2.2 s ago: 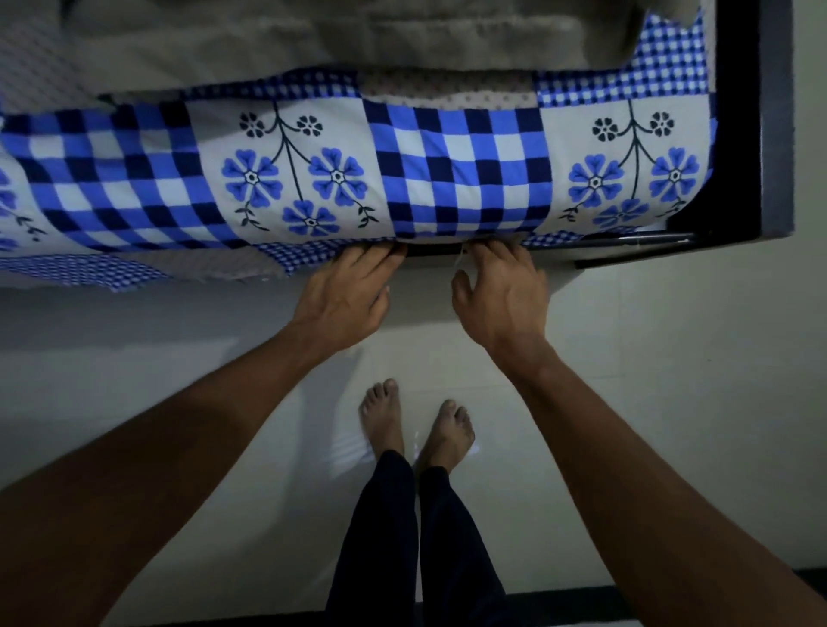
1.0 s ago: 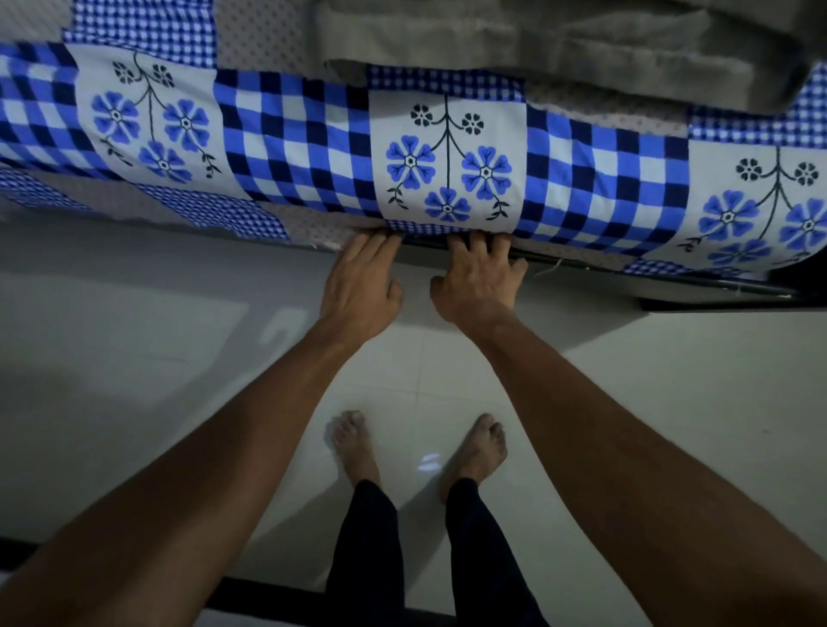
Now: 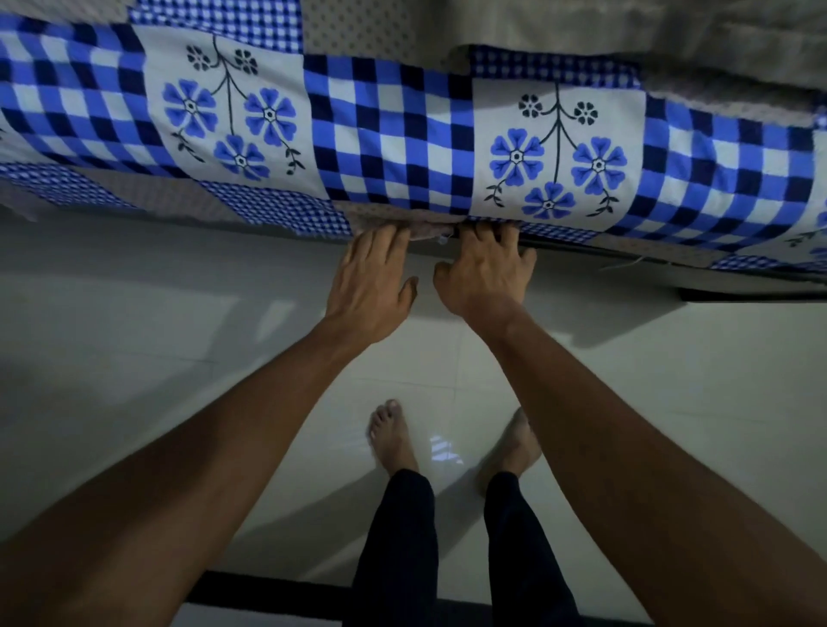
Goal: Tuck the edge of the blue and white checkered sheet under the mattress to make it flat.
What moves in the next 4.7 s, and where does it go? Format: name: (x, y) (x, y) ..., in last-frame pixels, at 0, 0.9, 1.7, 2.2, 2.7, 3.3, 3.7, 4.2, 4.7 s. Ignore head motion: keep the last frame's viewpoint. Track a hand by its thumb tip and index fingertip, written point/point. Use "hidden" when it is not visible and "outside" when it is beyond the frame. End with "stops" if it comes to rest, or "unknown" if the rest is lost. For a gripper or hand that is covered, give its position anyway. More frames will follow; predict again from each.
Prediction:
blue and white checkered sheet: (388, 145) (338, 129) (329, 113) (302, 101) (237, 85) (209, 89) (207, 78) (209, 76) (211, 71)
left hand: (411, 280)/(401, 232) (374, 281)/(382, 225) (363, 266)/(358, 218) (309, 266)/(306, 211) (250, 269)/(264, 210) (237, 260)/(249, 208) (245, 244)/(249, 200) (218, 271)/(217, 209) (197, 256)/(200, 200)
right hand: (445, 268)/(463, 230) (395, 259)/(414, 220) (364, 260)/(370, 219) (347, 260)/(357, 211) (312, 269)/(327, 210) (264, 258)/(285, 210) (234, 244)/(254, 208) (228, 238)/(251, 203) (225, 249)/(235, 194)

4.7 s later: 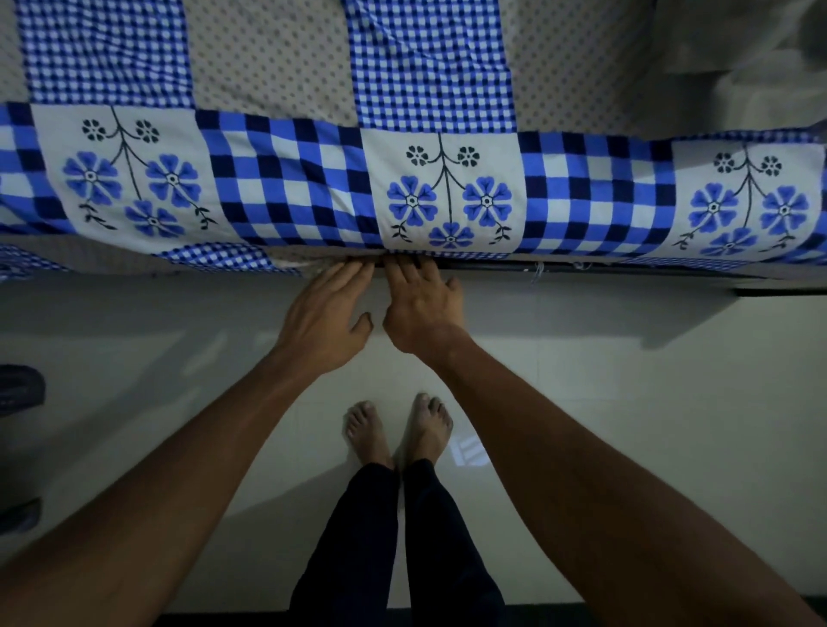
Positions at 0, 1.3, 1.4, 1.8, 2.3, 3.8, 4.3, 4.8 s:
blue and white checkered sheet: (381, 142) (268, 137) (270, 144) (283, 140) (279, 134) (189, 133) (184, 138) (166, 142)
left hand: (364, 318)/(362, 262) (301, 309)/(308, 253) (285, 319)/(291, 260) (298, 305)/(293, 253) (276, 310)/(276, 259) (186, 315)/(192, 257) (197, 307)/(204, 254) (167, 307)/(171, 252)
right hand: (390, 307)/(391, 252) (314, 288)/(322, 260) (318, 300)/(328, 260) (293, 289)/(310, 262) (292, 283)/(307, 262) (228, 304)/(255, 255) (181, 302)/(202, 260) (150, 289)/(173, 257)

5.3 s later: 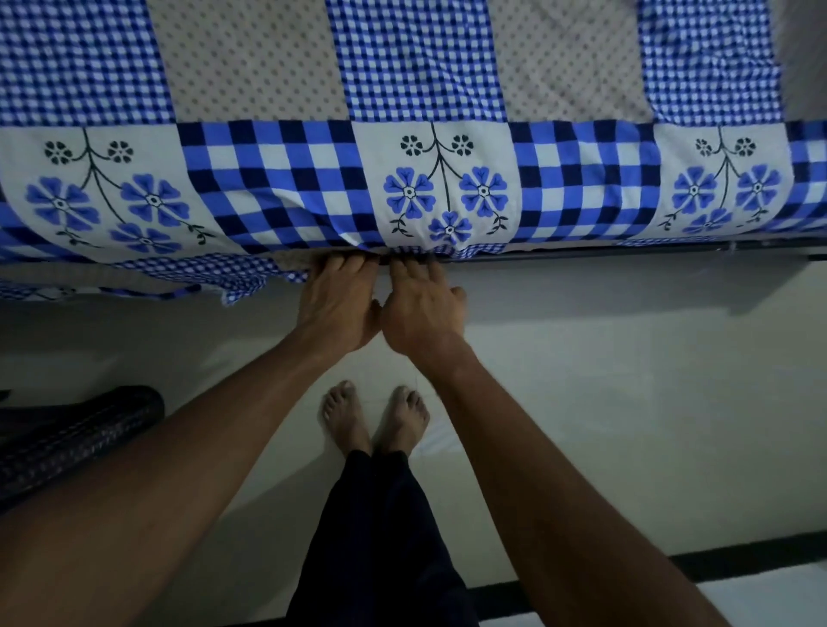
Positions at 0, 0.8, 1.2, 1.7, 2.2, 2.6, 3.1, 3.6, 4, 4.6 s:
blue and white checkered sheet: (407, 134) (385, 124) (353, 136) (293, 127) (277, 126) (271, 124) (276, 124) (212, 129) (165, 129) (120, 133)
left hand: (375, 311)/(376, 257) (344, 311)/(343, 265) (302, 318)/(311, 272) (257, 323)/(260, 268) (268, 319)/(265, 258) (237, 325)/(241, 270) (245, 324)/(240, 269) (204, 318)/(203, 267) (172, 335)/(172, 277) (125, 336)/(130, 277)
right hand: (385, 299)/(395, 257) (340, 306)/(349, 256) (340, 294)/(349, 261) (305, 270)/(321, 269) (266, 309)/(285, 257) (284, 307)/(290, 261) (308, 305)/(320, 260) (228, 307)/(238, 260) (211, 304)/(234, 260) (169, 295)/(189, 272)

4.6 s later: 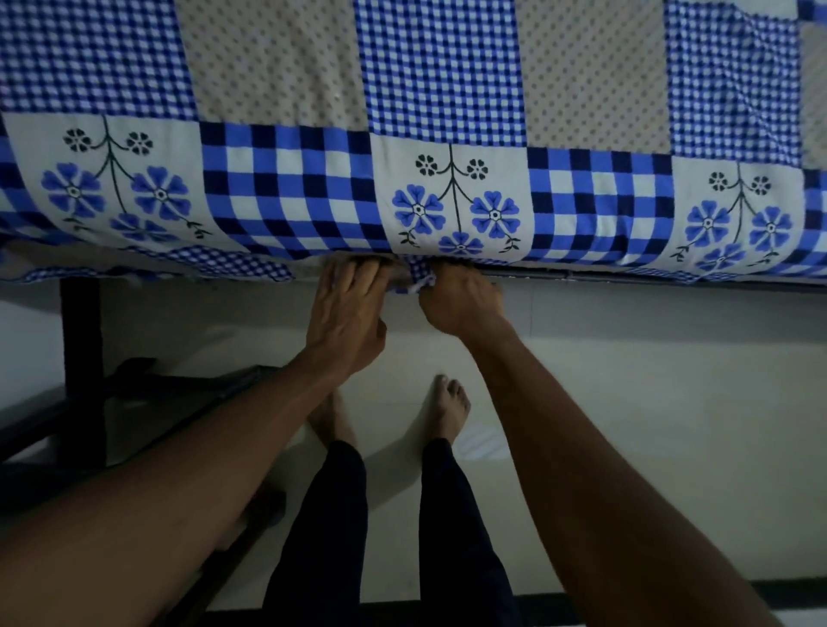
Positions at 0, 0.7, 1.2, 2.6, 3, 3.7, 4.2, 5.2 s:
blue and white checkered sheet: (420, 137) (388, 140) (381, 141) (371, 138) (373, 140) (398, 148) (411, 145) (310, 113)
left hand: (373, 322)/(386, 268) (384, 318)/(390, 259) (356, 317)/(358, 264) (333, 319)/(339, 261) (334, 297)/(337, 254) (366, 309)/(360, 263) (387, 309)/(387, 262) (245, 317)/(252, 273)
right hand: (429, 289)/(433, 268) (398, 297)/(412, 261) (394, 296)/(410, 254) (370, 303)/(371, 255) (339, 294)/(352, 248) (384, 289)/(400, 251) (394, 301)/(406, 258) (270, 301)/(290, 252)

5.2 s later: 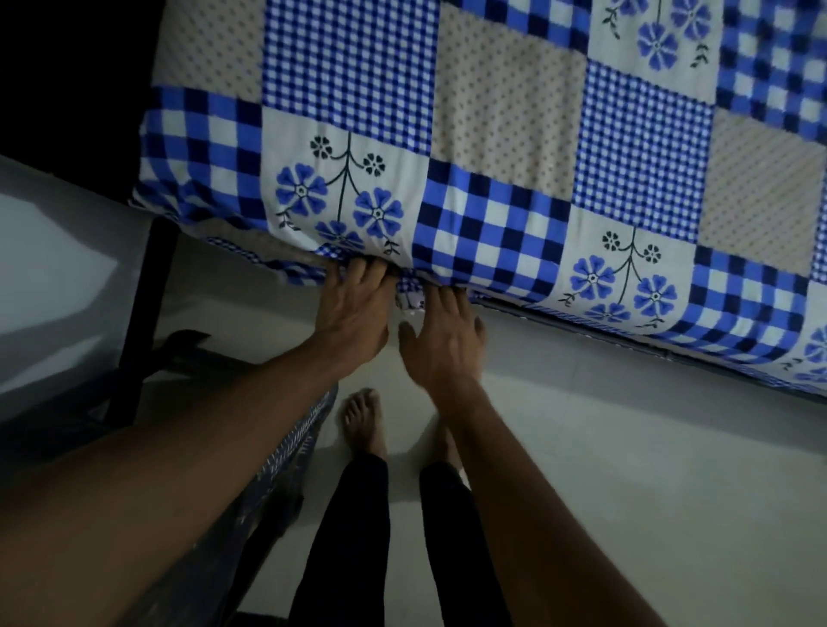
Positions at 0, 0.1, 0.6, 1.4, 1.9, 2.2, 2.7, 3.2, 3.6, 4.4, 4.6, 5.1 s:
blue and white checkered sheet: (498, 162) (496, 160) (505, 166) (485, 160) (461, 150) (453, 147) (438, 152) (434, 146) (431, 140) (437, 132) (433, 138) (447, 141)
left hand: (371, 327)/(385, 287) (379, 324)/(388, 281) (373, 316)/(386, 272) (324, 321)/(336, 258) (312, 293)/(323, 241) (281, 303)/(289, 248) (265, 298)/(260, 243) (239, 294)/(241, 245) (229, 256)/(239, 234) (234, 309)/(245, 242) (232, 290)/(244, 228) (253, 292)/(257, 238)
right hand: (406, 320)/(432, 277) (404, 328)/(421, 278) (387, 324)/(408, 268) (354, 318)/(365, 260) (315, 289)/(333, 246) (322, 292)/(331, 245) (281, 275)/(288, 242) (255, 271)/(264, 240) (235, 270)/(263, 230) (259, 280)/(260, 230) (263, 301)/(269, 238) (269, 283)/(270, 231)

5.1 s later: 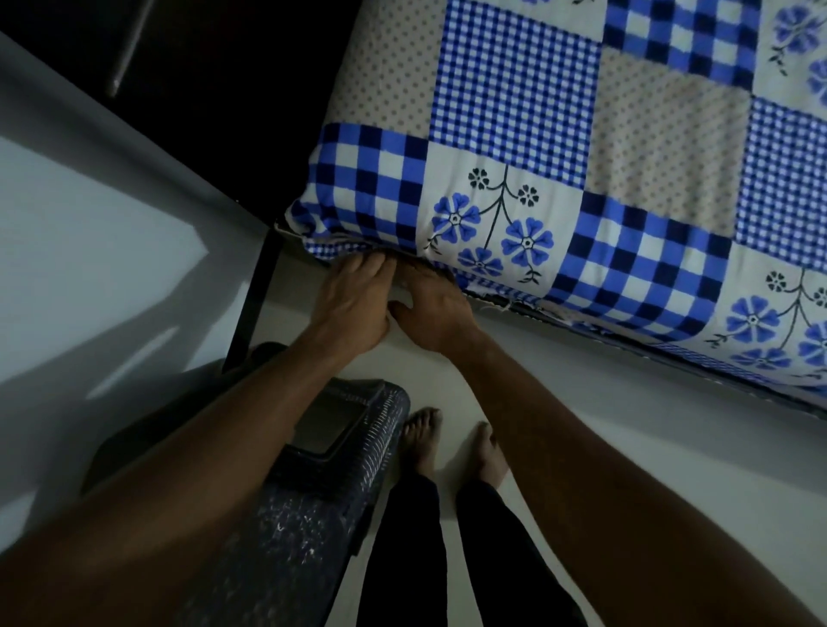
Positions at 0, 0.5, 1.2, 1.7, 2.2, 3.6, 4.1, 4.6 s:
blue and white checkered sheet: (588, 178) (588, 190) (631, 195) (647, 205) (646, 211) (539, 167) (534, 167) (621, 112)
left hand: (376, 315)/(384, 264) (416, 331)/(425, 290) (478, 351)/(490, 303) (505, 328)/(497, 308) (537, 348)/(543, 307) (322, 248)/(308, 265) (310, 225)/(300, 201) (298, 177)/(315, 199)
right hand: (392, 307)/(395, 258) (434, 308)/(435, 278) (492, 337)/(491, 296) (536, 358)/(546, 309) (577, 370)/(590, 322) (328, 270)/(324, 245) (319, 281)/(317, 242) (479, 221)/(460, 210)

